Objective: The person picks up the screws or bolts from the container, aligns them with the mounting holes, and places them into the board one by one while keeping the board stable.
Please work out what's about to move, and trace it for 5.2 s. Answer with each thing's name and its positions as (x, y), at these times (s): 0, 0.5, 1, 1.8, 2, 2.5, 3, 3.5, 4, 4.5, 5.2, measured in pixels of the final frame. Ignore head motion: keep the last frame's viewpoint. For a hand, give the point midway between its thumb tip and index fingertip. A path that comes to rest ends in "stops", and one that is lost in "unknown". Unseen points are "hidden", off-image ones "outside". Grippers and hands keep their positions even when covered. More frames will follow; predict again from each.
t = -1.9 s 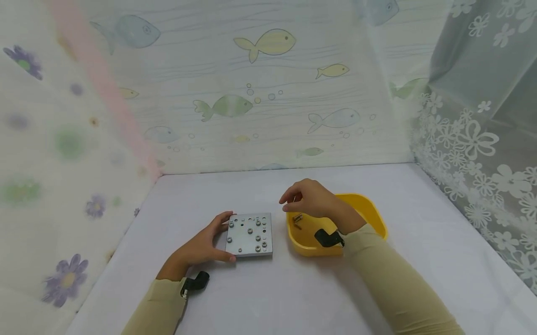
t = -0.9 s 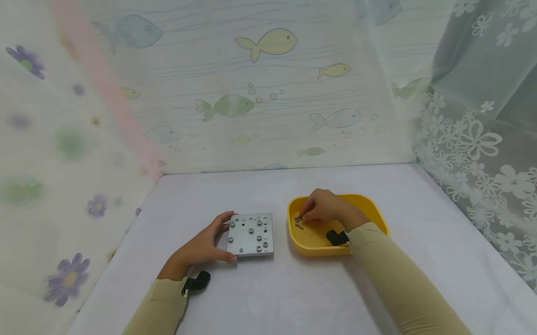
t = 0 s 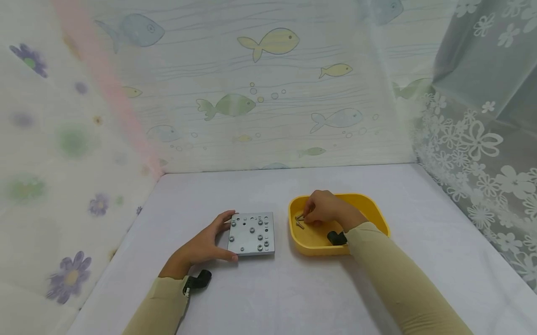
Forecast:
small silver screw: (301, 217) (302, 217) (302, 209) (293, 202) (290, 204) (277, 215) (266, 223) (265, 227) stops
right hand: (302, 220) (302, 217) (300, 207) (293, 199) (290, 200) (276, 213) (264, 223) (262, 228) (263, 230) (263, 232) (265, 222)

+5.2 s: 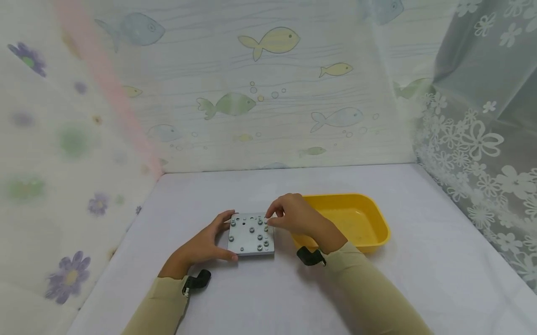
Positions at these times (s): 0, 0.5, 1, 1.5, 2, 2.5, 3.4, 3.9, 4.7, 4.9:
small silver screw: (299, 218) (299, 218) (299, 218) (299, 218) (299, 218) (297, 221) (298, 218) (297, 211) (289, 201) (284, 201)
right hand: (265, 221) (274, 205) (289, 203) (294, 213) (295, 219) (295, 222) (295, 219) (295, 211) (287, 198) (281, 198)

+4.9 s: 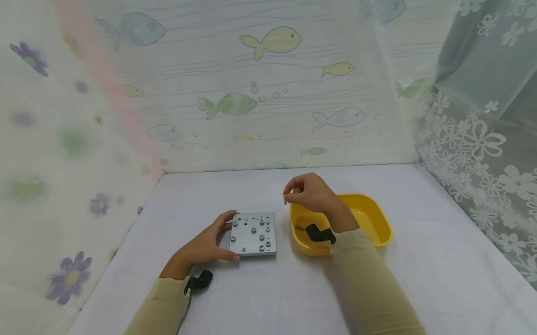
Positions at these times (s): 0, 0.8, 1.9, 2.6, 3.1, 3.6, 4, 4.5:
small silver screw: (285, 201) (253, 213) (245, 222) stops
right hand: (283, 198) (252, 209) (242, 217) (243, 219) (244, 222) (245, 223) (246, 223) (247, 213)

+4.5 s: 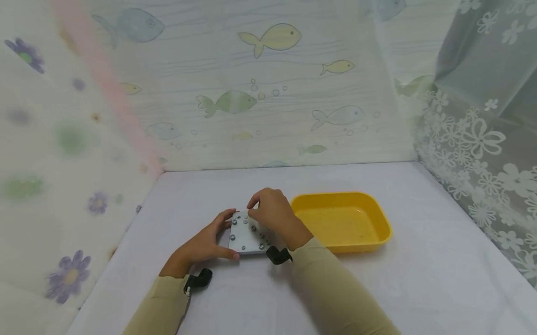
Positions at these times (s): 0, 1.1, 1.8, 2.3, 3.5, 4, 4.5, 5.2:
small silver screw: (300, 226) (300, 226) (299, 225) (298, 225) (297, 210) (284, 204) (268, 208) (265, 214)
right hand: (247, 211) (289, 207) (297, 222) (295, 223) (294, 207) (281, 201) (263, 204) (261, 210)

